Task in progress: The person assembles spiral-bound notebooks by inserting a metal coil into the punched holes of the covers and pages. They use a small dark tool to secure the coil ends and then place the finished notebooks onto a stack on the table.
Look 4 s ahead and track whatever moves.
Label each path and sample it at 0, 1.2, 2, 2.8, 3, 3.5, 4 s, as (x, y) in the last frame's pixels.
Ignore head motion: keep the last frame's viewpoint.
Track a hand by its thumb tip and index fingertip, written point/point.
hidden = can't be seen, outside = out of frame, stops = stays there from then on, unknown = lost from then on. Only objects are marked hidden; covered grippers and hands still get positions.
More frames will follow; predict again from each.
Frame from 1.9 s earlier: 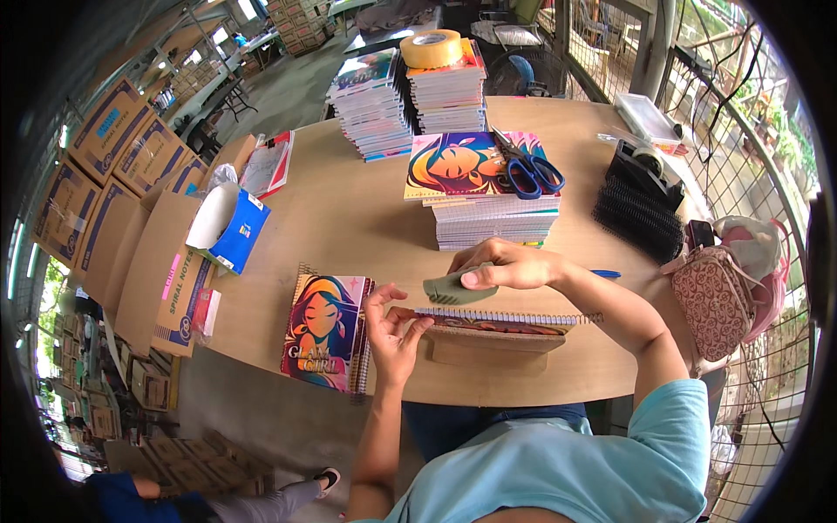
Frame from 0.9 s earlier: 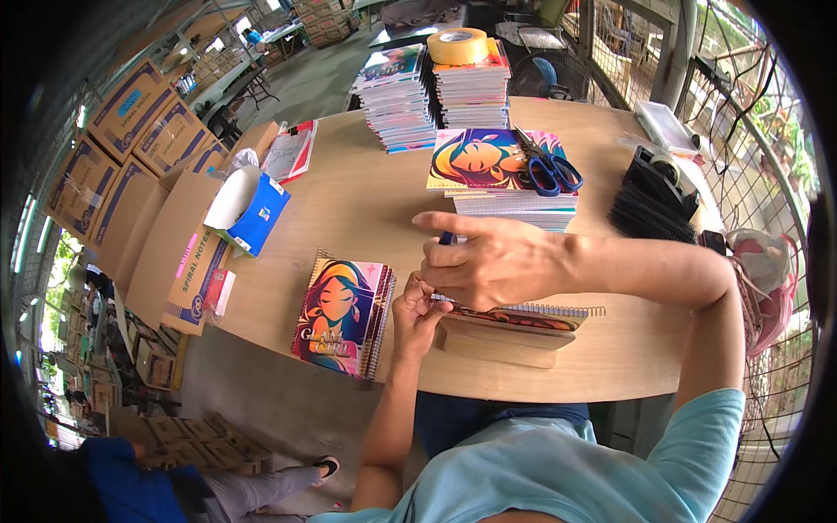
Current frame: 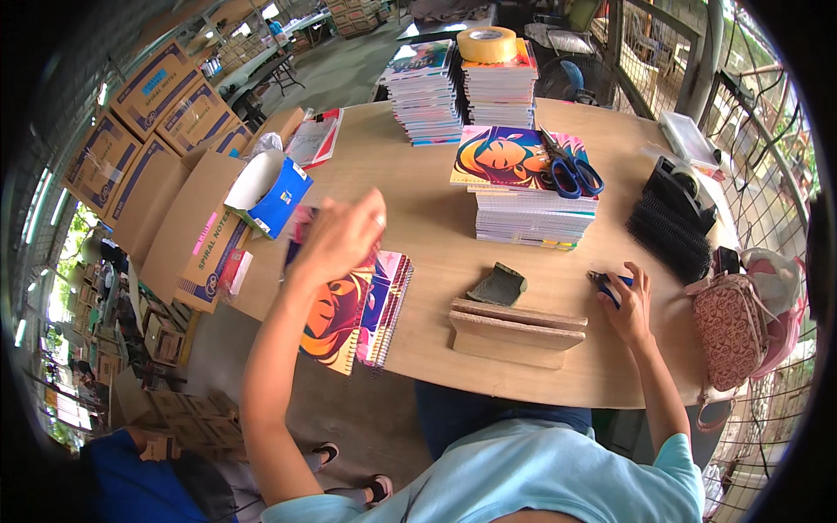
colorful Glam Girl notebook: (333, 298) (357, 295) stops
colorful Glam Girl notebook: (513, 158) (479, 175) (442, 286) (530, 304) (518, 308) stops
metal spiral coil: hidden hidden hidden (640, 264) (641, 262) (622, 257) (625, 310)
left hand: (378, 214)/(372, 214) (435, 138)/(448, 116) (409, 298)/(401, 277) (516, 328)/(478, 289) (570, 319)/(575, 296) (571, 315)/(571, 307) (575, 319)/(574, 312)
right hand: (604, 298)/(609, 274) (499, 186)/(501, 90) (499, 300)/(505, 292) (634, 267)/(639, 262) (642, 263)/(640, 252) (616, 253)/(611, 247) (615, 309)/(611, 297)

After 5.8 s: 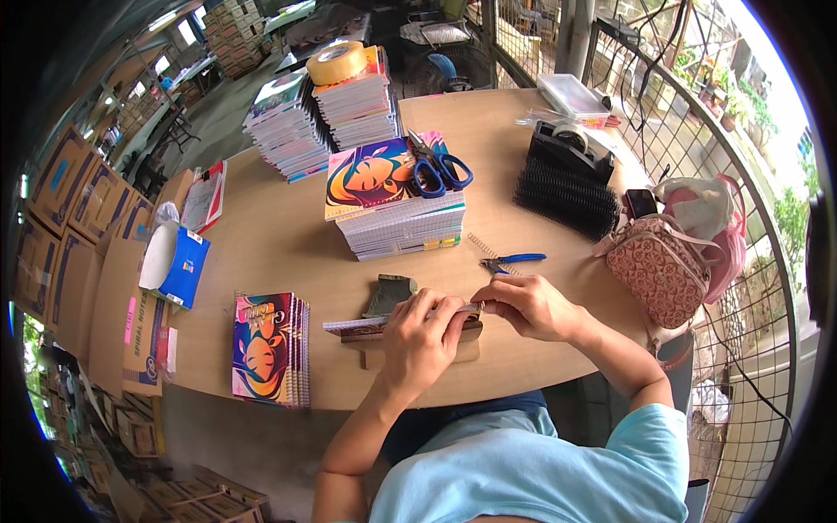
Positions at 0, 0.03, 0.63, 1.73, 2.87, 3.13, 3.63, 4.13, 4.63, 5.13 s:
dark green rubber pad: (388, 294) (388, 294) (388, 294) (480, 275) (429, 294) (420, 290) (405, 300) (385, 292) stops
colorful Glam Girl notebook: (396, 326) (396, 325) (396, 329) (405, 323) (434, 318) (429, 318) (418, 319) (414, 319) (426, 316) (424, 320)
metal spiral coil: (504, 303) (504, 303) (510, 309) (500, 303) (482, 307) (467, 307) (451, 312) (438, 312) stops
left hand: (463, 313)/(461, 307) (462, 313)/(460, 307) (483, 323)/(475, 308) (440, 325)/(428, 309) (418, 322)/(380, 308) (415, 323)/(373, 300) (372, 325)/(336, 299) (374, 334)/(336, 300) (364, 322)/(358, 314) (374, 318)/(361, 307)
right hand: (487, 314)/(478, 300) (486, 311)/(478, 298) (468, 257)/(454, 233) (473, 295)/(457, 294) (435, 292)/(428, 289) (422, 292)/(415, 291) (400, 297)/(398, 288) (446, 247)/(438, 234) (497, 267)/(506, 244) (510, 271)/(516, 251)

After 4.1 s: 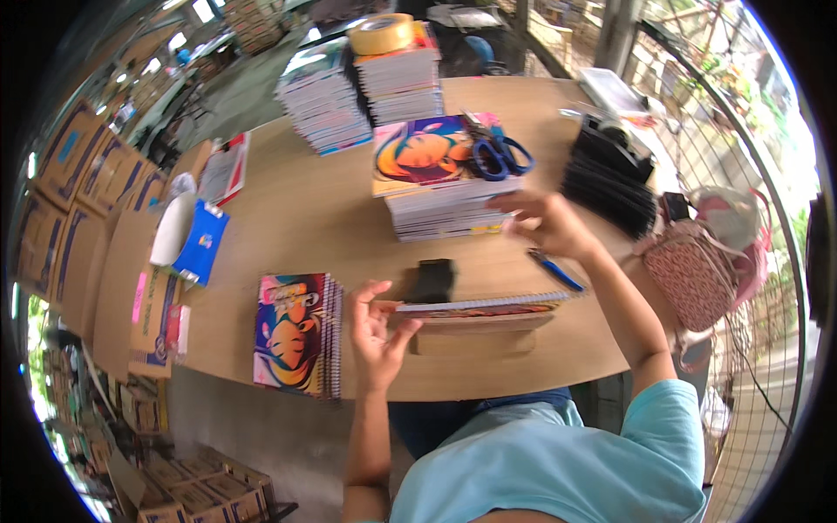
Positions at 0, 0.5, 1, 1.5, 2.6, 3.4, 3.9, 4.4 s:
blue-handled cutting pliers: (553, 268) (554, 254) (561, 261) (403, 249) (562, 270) stops
colorful Glam Girl notebook: (479, 310) (478, 306) (484, 306) (487, 309) (292, 304) (291, 334) stops
colorful Glam Girl notebook: (434, 152) (434, 152) (434, 152) (434, 152) (434, 152) (432, 149) (400, 199) (360, 285)
left hand: (422, 322)/(381, 283) (415, 309)/(404, 299) (423, 304)/(409, 292) (431, 299)/(401, 266) (231, 298)/(231, 290) (385, 169)/(373, 178) (344, 158)/(361, 119) (336, 302)/(329, 283)
right hand: (501, 234)/(492, 219) (540, 258)/(550, 234) (553, 263)/(561, 243) (436, 288)/(423, 278) (556, 294)/(559, 259) (472, 177)/(478, 143) (411, 187)/(413, 69) (424, 277)/(436, 272)

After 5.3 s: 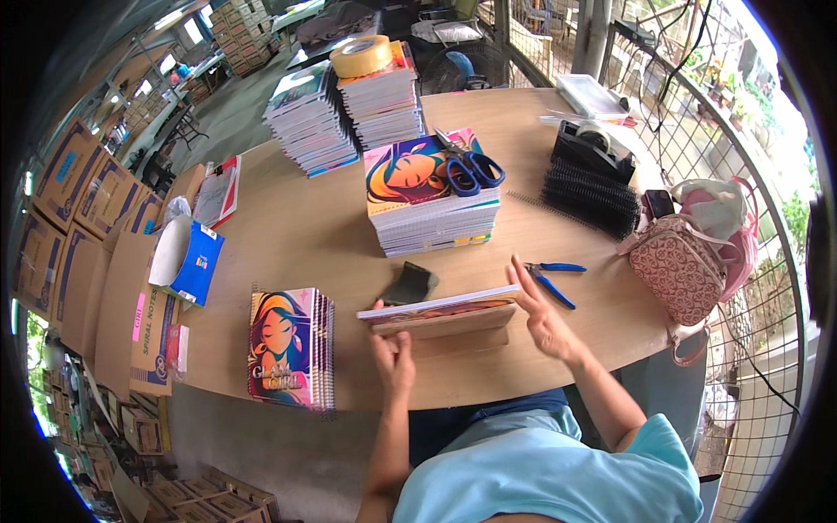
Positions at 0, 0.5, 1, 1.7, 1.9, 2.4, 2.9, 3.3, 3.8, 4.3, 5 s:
dark green rubber pad: (409, 284) (409, 284) (409, 284) (409, 284) (409, 284) (409, 284) (409, 284) (409, 284) (408, 288) (508, 268) (503, 275)
metal spiral coil: (539, 205) (547, 232) (549, 281) (575, 260) (568, 272) (584, 277) (542, 296) (537, 300) (546, 308) (538, 297) (532, 298)
left hand: (407, 334)/(383, 305) (497, 301)/(495, 280) (499, 300)/(499, 291) (495, 325)/(507, 316) (497, 314)/(502, 306) (497, 303)/(497, 295) (499, 302)/(499, 293) (495, 312)/(494, 285) (523, 316)/(515, 305) (476, 315)/(466, 305) (437, 308)/(397, 300)
right hand: (514, 304)/(513, 264) (532, 233)/(524, 222) (522, 293)/(518, 283) (530, 320)/(525, 310) (527, 317)/(523, 302) (517, 299)/(517, 288) (521, 302)/(520, 292) (505, 317)/(507, 296) (420, 306)/(405, 278) (516, 288)/(501, 283) (500, 279)/(477, 278)

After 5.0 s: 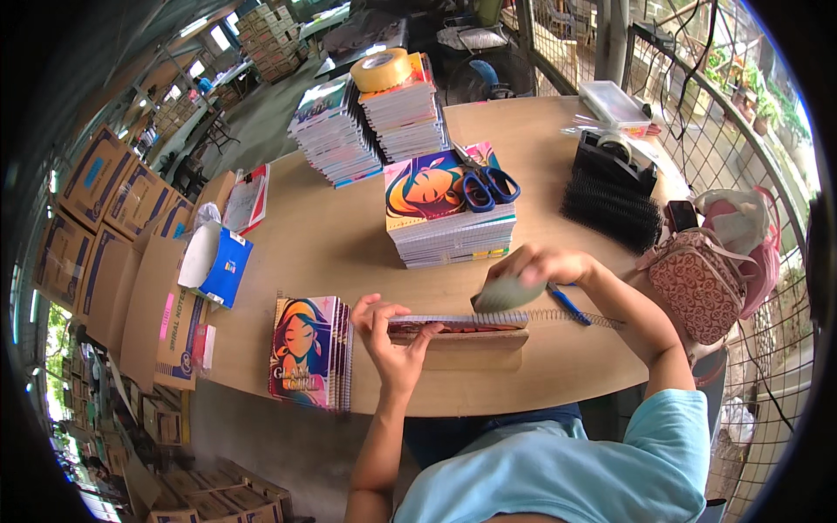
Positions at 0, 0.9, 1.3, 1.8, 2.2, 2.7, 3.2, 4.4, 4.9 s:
dark green rubber pad: (507, 293) (463, 292) (447, 293) (436, 293) stops
blue-handled cutting pliers: (566, 302) (566, 302) (566, 302) (569, 291) (571, 283) (386, 279) (419, 312) (565, 286) (565, 286)
colorful Glam Girl notebook: (455, 326) (479, 320) (478, 319) (478, 324) (479, 320) (479, 327) (477, 324) (303, 348) (303, 348)
colorful Glam Girl notebook: (439, 184) (439, 184) (439, 184) (439, 184) (439, 184) (439, 184) (439, 184) (436, 187) (357, 161)
metal spiral coil: (539, 315) (511, 312) (497, 311) (489, 317) (484, 313) (489, 318) (489, 314) hidden hidden
blue-handled scissors: (484, 180) (484, 180) (484, 180) (484, 180) (484, 180) (484, 180) (484, 180) (480, 178) (468, 173)
left hand: (447, 323)/(408, 314) (459, 324)/(417, 297) (419, 325)/(387, 300) (420, 326)/(374, 296) (419, 325)/(407, 310) (420, 321)/(393, 290) (421, 319)/(396, 292) (384, 210)/(374, 214) (315, 153)/(313, 144)
right hand: (508, 296)/(488, 293) (473, 297)/(461, 291) (451, 298)/(447, 295) (437, 291)/(440, 278) (572, 291)/(573, 267) (426, 309)/(418, 313) (442, 312)/(443, 304) (477, 224)/(470, 188) (459, 189)/(458, 142)

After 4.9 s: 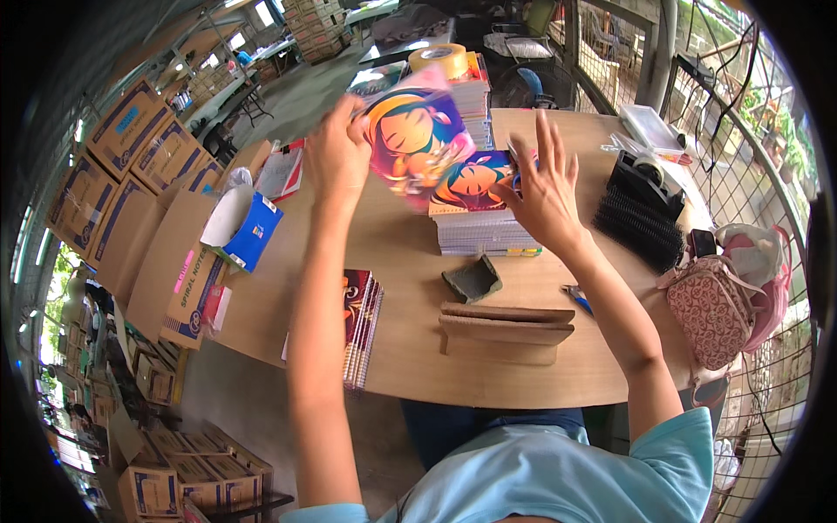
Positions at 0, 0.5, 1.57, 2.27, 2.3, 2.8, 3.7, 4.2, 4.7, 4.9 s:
dark green rubber pad: (472, 278) (472, 278) (472, 278) (472, 278) (472, 278) (472, 278) (455, 286) (555, 279) (532, 312) (529, 310)
colorful Glam Girl notebook: (416, 137) (419, 260) (490, 314) (474, 319) (473, 320) (475, 317) (479, 325) stops
metal spiral coil: hidden hidden (617, 249) (575, 304) (575, 305) (577, 318) (591, 332) (583, 317) (577, 327) (571, 325)
blue-handled scissors: (515, 167) (533, 181) stops
left hand: (370, 125)/(369, 116) (383, 289)/(345, 257) (477, 350)/(414, 314) (543, 322)/(542, 313) (543, 323)/(542, 313) (542, 323)/(545, 314) (560, 336)/(556, 325) (521, 326)/(511, 315) (516, 327)/(501, 300) (494, 316)/(459, 299)
right hand: (505, 182)/(512, 136) (472, 257)/(478, 249) (606, 245)/(615, 236) (565, 309)/(562, 300) (565, 311)/(561, 301) (565, 325)/(561, 310) (453, 305)/(467, 273) (565, 296)/(543, 291) (545, 298)/(531, 297) (539, 297)/(524, 289)

